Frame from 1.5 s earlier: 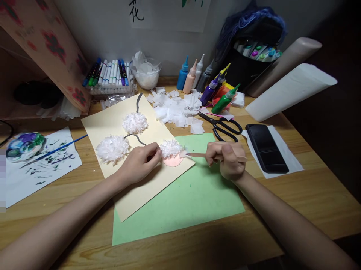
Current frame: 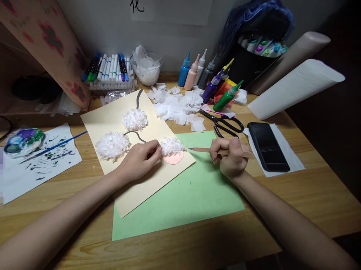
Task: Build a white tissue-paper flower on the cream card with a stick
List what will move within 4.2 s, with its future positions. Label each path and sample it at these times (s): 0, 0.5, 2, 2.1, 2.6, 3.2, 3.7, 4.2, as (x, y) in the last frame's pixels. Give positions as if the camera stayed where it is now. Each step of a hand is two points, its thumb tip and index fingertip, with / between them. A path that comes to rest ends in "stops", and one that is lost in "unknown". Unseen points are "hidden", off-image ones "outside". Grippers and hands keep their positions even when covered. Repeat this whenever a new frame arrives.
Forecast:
wooden craft stick: (220, 152) (208, 150) (223, 122) (224, 130) (192, 148) (202, 164) (201, 150) (211, 148)
small white tissue square: (197, 125) (197, 125) (202, 125) (203, 127) (175, 154) (173, 152) stops
right hand: (232, 137)/(213, 161) (217, 134)/(202, 158) (213, 129)/(216, 128) (209, 137)/(217, 135) (186, 153)/(186, 154) (211, 164)/(200, 176) (204, 136)/(196, 158) (224, 128)/(208, 153)

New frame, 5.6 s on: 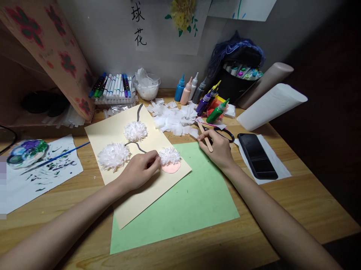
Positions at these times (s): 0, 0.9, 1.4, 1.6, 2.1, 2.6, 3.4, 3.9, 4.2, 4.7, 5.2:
wooden craft stick: (205, 137) (185, 157) (197, 178) (191, 174) (188, 155) (195, 174) (189, 158) (223, 141) (199, 136) (189, 155) (195, 161)
small white tissue square: (194, 134) (170, 163) (169, 163) (169, 160) (168, 160) (167, 161) (168, 160) hidden hidden hidden hidden
small white tissue square: hidden (190, 138) (190, 138) (190, 138) (190, 138) (190, 138) (190, 138) (190, 138) (191, 137) (171, 162) (171, 165)
left hand: (159, 159)/(152, 168) (160, 159)/(153, 167) (159, 160)/(153, 167) (160, 160)/(153, 167) (159, 160)/(153, 168) (159, 160)/(154, 168) (159, 160)/(153, 168) (159, 160)/(152, 168) (159, 160)/(151, 168) (160, 162)/(161, 161) (163, 165)/(160, 166)
right hand: (201, 141)/(201, 140) (178, 164)/(183, 163) (208, 181)/(201, 193) (193, 177)/(192, 187) (187, 141)/(188, 164) (203, 166)/(198, 187) (190, 144)/(189, 167) (218, 128)/(210, 145) (194, 142)/(195, 140) (180, 164)/(187, 162) (207, 164)/(193, 174)

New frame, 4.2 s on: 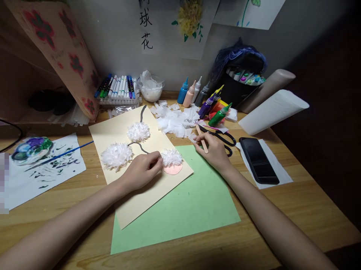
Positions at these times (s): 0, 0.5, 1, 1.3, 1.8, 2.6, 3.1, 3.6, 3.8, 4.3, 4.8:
wooden craft stick: (202, 139) (192, 156) (198, 163) (194, 183) (188, 173) (203, 156) (186, 134) (178, 158) (178, 163) (186, 174) (185, 169)
small white tissue square: (193, 139) (174, 163) (173, 167) (172, 167) (171, 163) (172, 163) hidden hidden hidden hidden hidden
small white tissue square: hidden hidden hidden hidden hidden hidden (178, 133) (168, 169) (169, 174) (169, 182) (165, 171)
left hand: (162, 161)/(154, 168) (163, 163)/(164, 162) (165, 166)/(163, 167) (165, 166)/(162, 168) (163, 160)/(163, 161) (162, 159)/(162, 161) (160, 156)/(161, 158) (163, 164)/(161, 169) (164, 171)/(165, 169) (163, 184)/(157, 186) (160, 170)/(153, 173)
right hand: (197, 144)/(197, 142) (183, 166)/(190, 164) (210, 166)/(196, 175) (204, 186)/(198, 197) (191, 166)/(189, 184) (200, 152)/(198, 163) (185, 140)/(182, 145) (174, 171)/(175, 171) (173, 176)/(175, 176) (203, 168)/(188, 183) (197, 162)/(183, 176)

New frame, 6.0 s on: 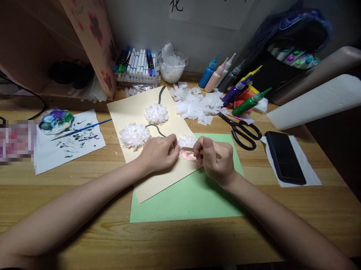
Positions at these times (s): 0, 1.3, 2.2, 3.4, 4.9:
wooden craft stick: (197, 151) (197, 152) (197, 155) (216, 114) (208, 168)
small white tissue square: hidden hidden hidden (208, 116) (184, 149)
left hand: (177, 146)/(174, 148) (177, 147)/(174, 149) (177, 145)/(173, 148) (174, 137)/(170, 146) (173, 136)/(173, 141)
right hand: (203, 139)/(196, 158) (203, 141)/(194, 158) (202, 149)/(197, 165) (215, 119)/(211, 120) (219, 172)/(212, 183)

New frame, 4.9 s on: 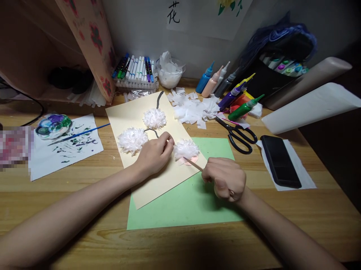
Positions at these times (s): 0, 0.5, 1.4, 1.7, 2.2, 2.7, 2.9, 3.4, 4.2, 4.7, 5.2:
wooden craft stick: (205, 173) (203, 155) (207, 169) (221, 175) (217, 174) (217, 181) (207, 179) (205, 166) (210, 169) (198, 176) (198, 167)
small white tissue square: (182, 154) (181, 153) (184, 154) (188, 161) (187, 162) (186, 158) (186, 158) (185, 155) (185, 154) (184, 154) hidden
left hand: (171, 141)/(171, 146) (171, 141)/(171, 145) (180, 153)/(178, 150) (183, 168)/(182, 167) (180, 159)/(177, 162) (178, 155)/(173, 157) (178, 155)/(174, 157) (179, 152)/(172, 157) stops
right hand: (215, 177)/(209, 188) (207, 139)/(205, 164) (219, 166)/(210, 183) (247, 176)/(228, 191) (244, 175)/(226, 191) (239, 198)/(221, 199) (215, 192)/(211, 195) (211, 163)/(207, 180) (220, 169)/(212, 185) (199, 184)/(200, 192) (195, 165)/(197, 178)

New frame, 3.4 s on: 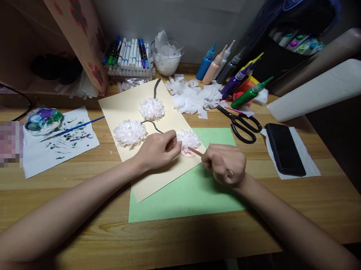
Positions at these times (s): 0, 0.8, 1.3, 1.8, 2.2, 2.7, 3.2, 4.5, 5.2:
wooden craft stick: (206, 157) (213, 161) (200, 168) (200, 159) (196, 126) (216, 141) (207, 104) (205, 141) (206, 168)
small white tissue square: hidden hidden hidden hidden hidden hidden (200, 109) (187, 154) (182, 149)
left hand: (179, 144)/(172, 149) (177, 142)/(170, 150) (177, 143)/(170, 150) (176, 144)/(170, 150) (177, 144)/(170, 151) (176, 142)/(168, 149) (173, 139)/(164, 147) (179, 152)/(177, 153) (177, 148)/(171, 151)
right hand: (213, 154)/(209, 172) (224, 160)/(214, 176) (201, 177)/(202, 184) (196, 157)/(198, 170) (184, 98)/(196, 129) (223, 122)/(222, 150) (204, 113)/(202, 115) (205, 147)/(202, 154) (214, 178)/(210, 187)

